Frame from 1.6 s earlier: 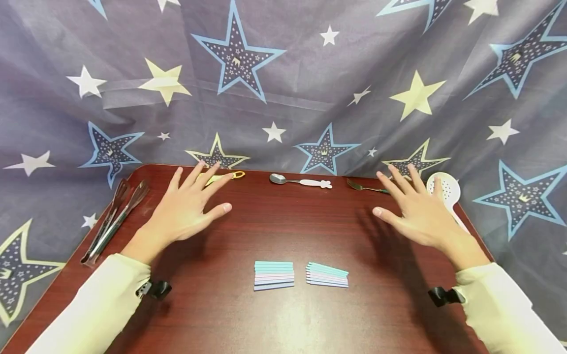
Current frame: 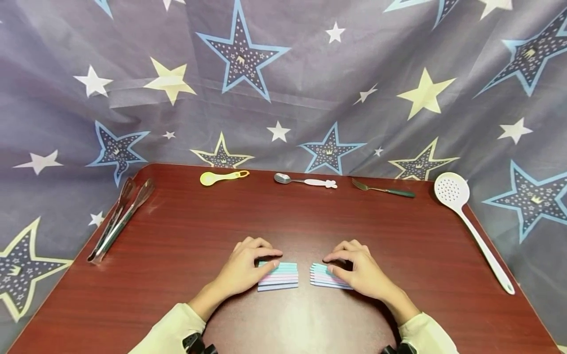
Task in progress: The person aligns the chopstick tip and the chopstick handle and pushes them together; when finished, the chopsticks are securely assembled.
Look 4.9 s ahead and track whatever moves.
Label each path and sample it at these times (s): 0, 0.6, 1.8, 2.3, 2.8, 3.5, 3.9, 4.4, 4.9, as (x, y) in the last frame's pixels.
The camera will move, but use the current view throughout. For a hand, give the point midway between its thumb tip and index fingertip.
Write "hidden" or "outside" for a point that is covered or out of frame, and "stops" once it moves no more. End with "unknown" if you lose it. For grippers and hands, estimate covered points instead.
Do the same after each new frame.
teal chopstick handle: (278, 264) (278, 262) (276, 245) (285, 231) (286, 232) (287, 235) stops
teal chopstick tip: (326, 266) (326, 266) (337, 247) (333, 234) (329, 234) (328, 237) stops
left hand: (275, 258) (275, 264) (275, 245) (284, 231) (284, 232) (287, 234) (287, 235) (288, 236) (289, 240)
right hand: (320, 263) (320, 267) (323, 246) (319, 234) (317, 236) (315, 238) stops

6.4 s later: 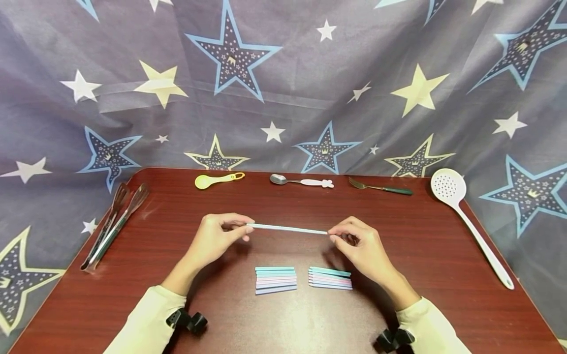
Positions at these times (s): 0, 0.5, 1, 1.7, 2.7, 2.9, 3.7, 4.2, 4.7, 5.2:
teal chopstick handle: (268, 227) (243, 200) (234, 198) stops
teal chopstick tip: (310, 231) (276, 195) (263, 192) stops
teal chopstick handle: (275, 268) (275, 268) (275, 268) (275, 268) (275, 268) (275, 268) (276, 270) (274, 268) (270, 255) (274, 236)
teal chopstick tip: (330, 270) (330, 270) (330, 270) (330, 270) (330, 270) (330, 270) (330, 272) (330, 272) (335, 262) (334, 241)
left hand: (249, 225) (225, 203) (218, 199) (217, 201) (267, 245) (270, 253) (274, 270) (273, 267) (270, 254) (274, 235)
right hand: (323, 236) (322, 255) (318, 271) stops

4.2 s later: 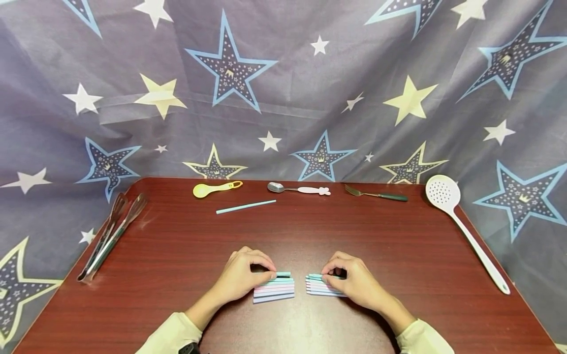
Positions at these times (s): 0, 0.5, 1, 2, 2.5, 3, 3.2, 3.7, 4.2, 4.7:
teal chopstick handle: (272, 274) (267, 262) (271, 242) (276, 241) (277, 242) (278, 245) (278, 245) (279, 245) (281, 238) (281, 240)
teal chopstick tip: (327, 277) (332, 267) (330, 246) (320, 241) (318, 242) (319, 244) (319, 245) (318, 245) (322, 238) (320, 238)
left hand: (271, 273) (268, 260) (271, 241) (276, 240) (278, 242) (280, 243) (281, 244) (282, 244) (273, 239) (275, 242)
right hand: (316, 276) (320, 266) (318, 245) (309, 241) (307, 243) (306, 245) (306, 246) (305, 245) (311, 239) (313, 239)

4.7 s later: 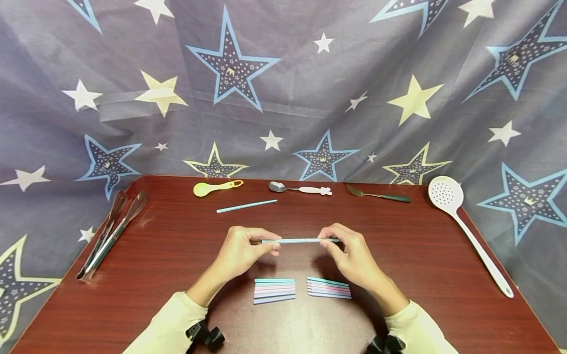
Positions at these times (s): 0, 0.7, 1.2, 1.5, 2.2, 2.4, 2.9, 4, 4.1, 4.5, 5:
teal chopstick handle: (283, 241) (273, 240) (242, 225) (233, 217) stops
teal chopstick tip: (322, 240) (315, 242) (280, 221) (267, 211) (264, 208) stops
left hand: (276, 243) (266, 241) (234, 226) (225, 218) (226, 215) (225, 216) (225, 214) (250, 235) (255, 243) (272, 277) (274, 281)
right hand: (314, 240) (312, 243) (317, 253) (319, 266) (318, 280) stops

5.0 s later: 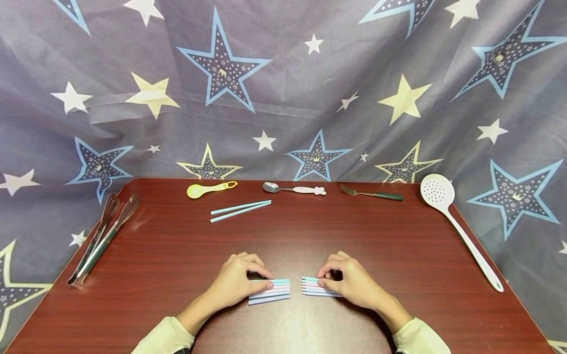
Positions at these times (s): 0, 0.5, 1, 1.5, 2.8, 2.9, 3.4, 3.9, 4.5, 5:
teal chopstick handle: (271, 280) (271, 281) (267, 274) (267, 247) (274, 245) (274, 245) (275, 246) stops
teal chopstick tip: (319, 279) (321, 280) (325, 273) (327, 248) (318, 243) (318, 243) (318, 245) (317, 247) (314, 248) (312, 249)
left hand: (269, 281) (268, 281) (268, 273) (265, 247) (274, 244) (274, 244) (274, 245) (276, 246) (279, 248) (282, 249)
right hand: (312, 281) (313, 280) (316, 273) (317, 248) (307, 244) (307, 244) (307, 246) (303, 248) (299, 249) (298, 250)

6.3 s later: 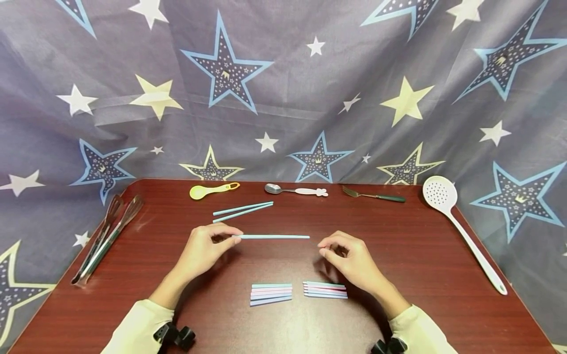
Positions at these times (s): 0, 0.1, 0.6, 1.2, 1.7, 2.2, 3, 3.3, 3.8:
teal chopstick handle: (253, 237) (248, 234) (235, 224) (231, 224) stops
teal chopstick tip: (291, 237) (285, 232) (266, 216) (260, 214) stops
teal chopstick handle: (272, 285) (272, 285) (272, 285) (272, 285) (272, 285) (272, 285) (272, 287) (272, 287) (266, 260)
teal chopstick tip: (324, 283) (324, 283) (324, 283) (324, 283) (324, 283) (324, 283) (321, 284) (322, 284) (332, 260)
left hand: (237, 237) (232, 234) (220, 226) (217, 226) (231, 228) (268, 278) (271, 288) (270, 286) (264, 260)
right hand: (313, 250) (313, 255) (310, 281) (312, 283) (312, 283) (312, 284) (312, 284) (312, 283) (320, 259)

